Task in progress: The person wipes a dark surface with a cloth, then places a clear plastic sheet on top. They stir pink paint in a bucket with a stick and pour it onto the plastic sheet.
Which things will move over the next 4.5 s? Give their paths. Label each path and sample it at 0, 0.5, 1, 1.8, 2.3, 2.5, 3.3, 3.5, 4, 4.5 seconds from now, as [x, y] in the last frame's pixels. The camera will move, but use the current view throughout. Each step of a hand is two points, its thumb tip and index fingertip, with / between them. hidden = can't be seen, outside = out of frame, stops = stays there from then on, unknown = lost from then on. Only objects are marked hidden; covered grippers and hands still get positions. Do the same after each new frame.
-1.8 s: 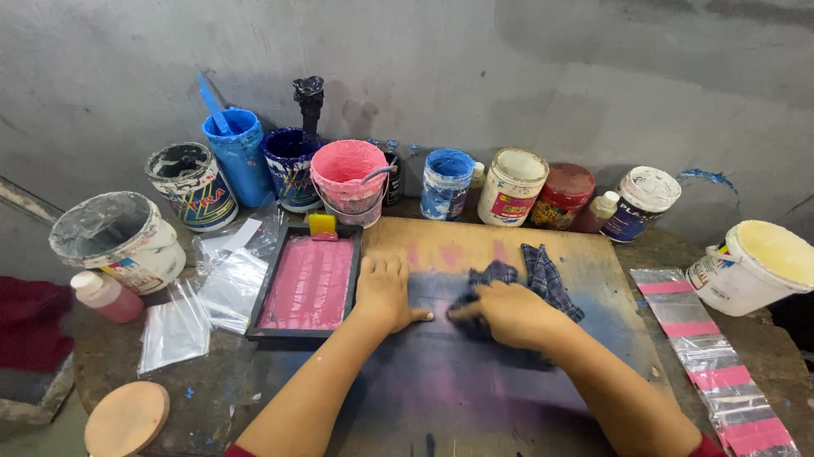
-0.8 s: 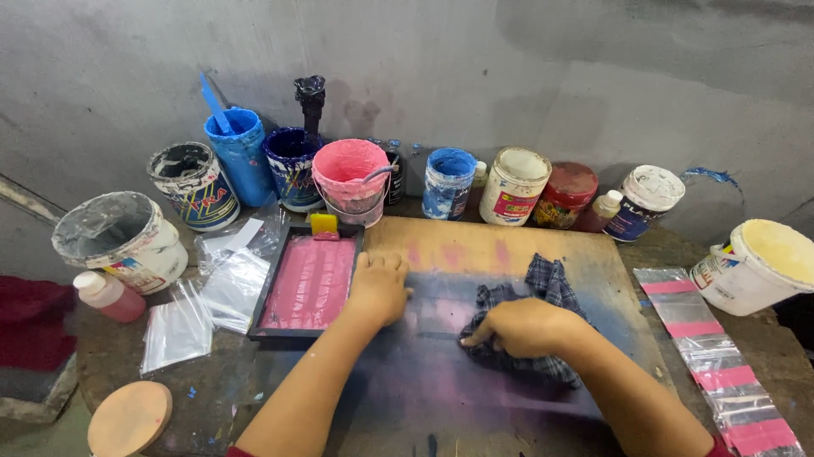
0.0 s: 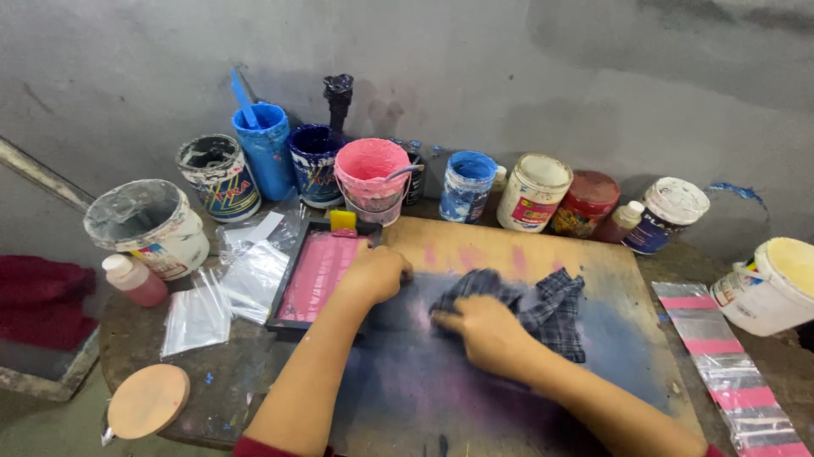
dark plaid cloth: [515, 311] [502, 296] [547, 328] [555, 335] [558, 319] [551, 304] [591, 312] [585, 300] [613, 355] [607, 293]
left hand: [388, 278]/[409, 284] [395, 280]/[405, 286] [452, 310]/[413, 283] [446, 321]/[416, 291] [463, 336]/[419, 297] [465, 334]/[419, 296] [464, 333]/[415, 286] [465, 332]/[415, 287] [463, 330]/[418, 280] [516, 364]/[509, 322]
right hand: [461, 332]/[432, 318] [443, 297]/[421, 277] [501, 366]/[472, 343] [503, 372]/[478, 355] [502, 319]/[484, 310] [492, 286]/[477, 282] [539, 308]/[517, 287] [539, 286]/[519, 265] [596, 388]/[559, 358] [577, 279]/[554, 262]

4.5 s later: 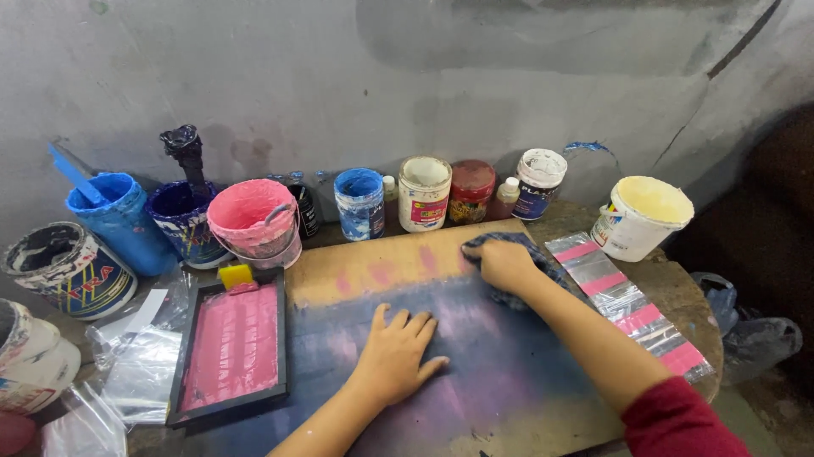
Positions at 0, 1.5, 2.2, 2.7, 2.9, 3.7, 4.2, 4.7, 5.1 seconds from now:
dark plaid cloth: [511, 264] [527, 283] [514, 303] [483, 274] [480, 292] [512, 278] [521, 291] [524, 330] [545, 341]
left hand: [447, 361]/[432, 322] [436, 350]/[430, 321] [411, 329]/[405, 305] [397, 324]/[393, 305] stops
right hand: [483, 259]/[461, 250] [501, 280]/[476, 265] [463, 309]/[442, 306] [431, 258]/[419, 255] [438, 290]/[420, 285] [473, 268]/[458, 263] [474, 284]/[461, 273] [492, 312]/[454, 305] [535, 369]/[531, 324]

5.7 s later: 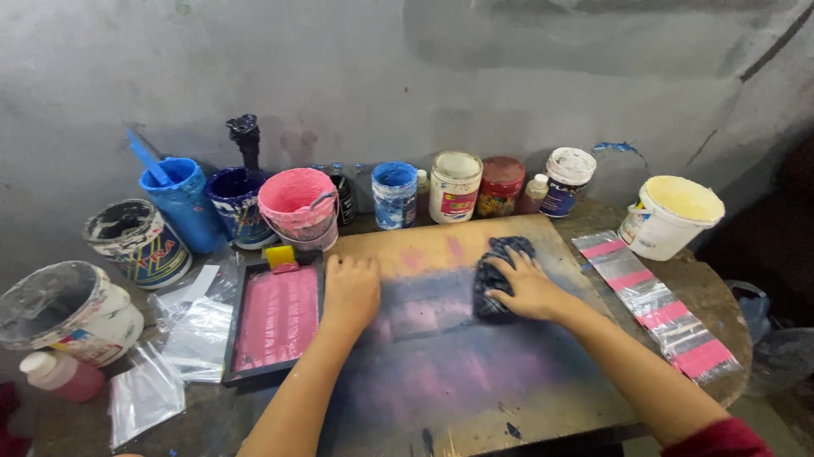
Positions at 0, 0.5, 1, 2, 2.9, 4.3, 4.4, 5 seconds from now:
dark plaid cloth: [502, 277] [386, 273] [408, 351] [536, 361] [563, 299] [309, 422] [260, 425] [130, 431]
left hand: [373, 276]/[371, 271] [328, 268]/[332, 271] [340, 274]/[341, 275] [358, 290]/[356, 291] [350, 293]/[352, 292] [325, 335]/[329, 322] [260, 371]/[270, 347] [184, 449]/[159, 420]
right hand: [487, 292]/[486, 263] [381, 304]/[372, 268] [424, 391]/[397, 364] [532, 404]/[525, 368] [540, 308]/[538, 282] [340, 423]/[312, 388] [287, 432]/[255, 401] outside/[155, 418]

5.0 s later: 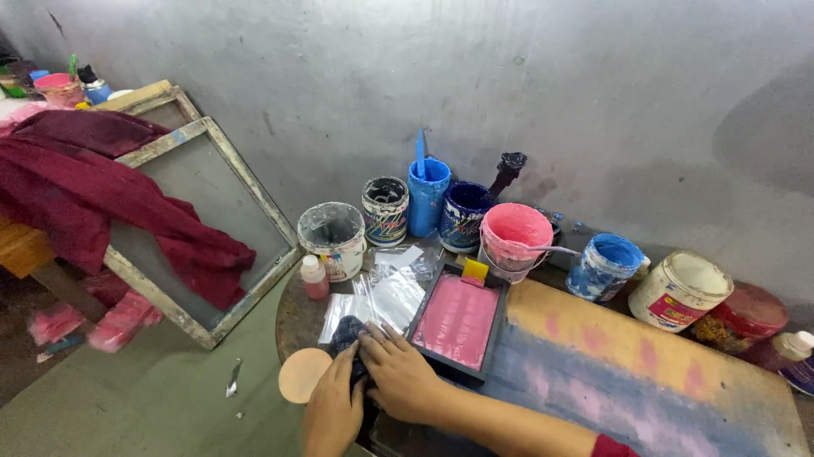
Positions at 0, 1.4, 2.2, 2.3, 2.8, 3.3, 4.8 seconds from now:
clear plastic sheet: hidden [542, 275] [631, 359] [618, 345] [602, 359] [620, 376] [633, 387]
left hand: [362, 377]/[355, 345] [558, 323]/[554, 317] [600, 391]/[573, 365] [582, 373]/[561, 354] [580, 382]/[574, 343] [598, 403]/[589, 360] [501, 277]/[476, 248]
right hand: [369, 396]/[358, 343] [627, 350]/[595, 332] [696, 374]/[689, 340] [702, 386]/[685, 338] [688, 392]/[666, 355] [720, 397]/[698, 371] [651, 359]/[642, 333]

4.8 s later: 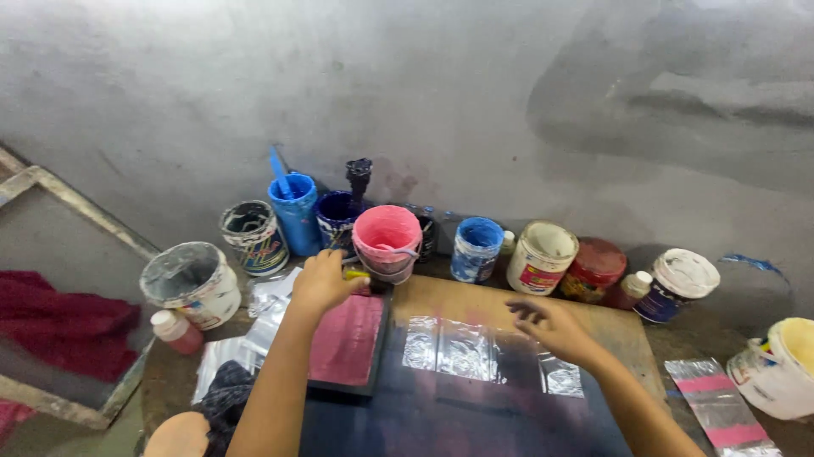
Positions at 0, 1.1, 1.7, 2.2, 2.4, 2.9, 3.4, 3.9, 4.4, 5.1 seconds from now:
pink paint bucket: [387, 242] [390, 247] [432, 249] [458, 274] [452, 276] [446, 273] stops
yellow squeegee: [356, 275] hidden [353, 311] [353, 311] [353, 311] [353, 311] [353, 311] [351, 308] [348, 306] [356, 282]
left hand: [368, 282]/[344, 257] [386, 266]/[358, 251] [422, 288]/[391, 255] [461, 317]/[413, 291] [451, 317]/[417, 292] [356, 289]/[348, 269] [328, 310]/[328, 303] [316, 301]/[327, 267] [319, 299]/[328, 267] [317, 294]/[327, 272]
right hand: [516, 326]/[507, 303] [412, 274]/[419, 250] [454, 292]/[459, 266] [486, 304]/[489, 284] [482, 301]/[486, 286] [488, 320]/[488, 309] [377, 329]/[373, 323] [358, 320]/[359, 309] [359, 315]/[352, 304] [369, 277]/[361, 277]

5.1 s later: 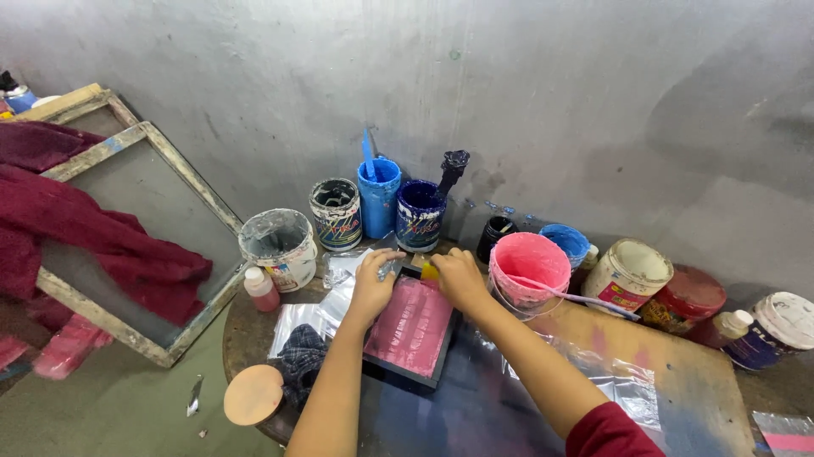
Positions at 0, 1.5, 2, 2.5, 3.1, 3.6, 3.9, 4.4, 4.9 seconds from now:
pink paint bucket: [528, 274] [537, 280] [554, 283] [556, 289] [556, 305] [552, 305] [555, 310] stops
stirring stick: [582, 298] [582, 298] [582, 298] [582, 298] [660, 324] [662, 345] [664, 331] [673, 340] [680, 345]
left hand: [392, 274]/[405, 255] [560, 333]/[499, 286] [562, 332]/[514, 279] [550, 326]/[511, 273] [545, 324]/[522, 275] [546, 319]/[523, 274] [542, 327]/[520, 276] [548, 321]/[521, 276] [539, 318]/[521, 278]
right hand: [442, 267]/[433, 265] [549, 325]/[556, 297] [577, 334]/[577, 305] [622, 351]/[609, 308] [659, 344]/[651, 327] [665, 355]/[657, 349] [656, 354]/[654, 337] [666, 359]/[660, 347] [679, 356]/[669, 352]

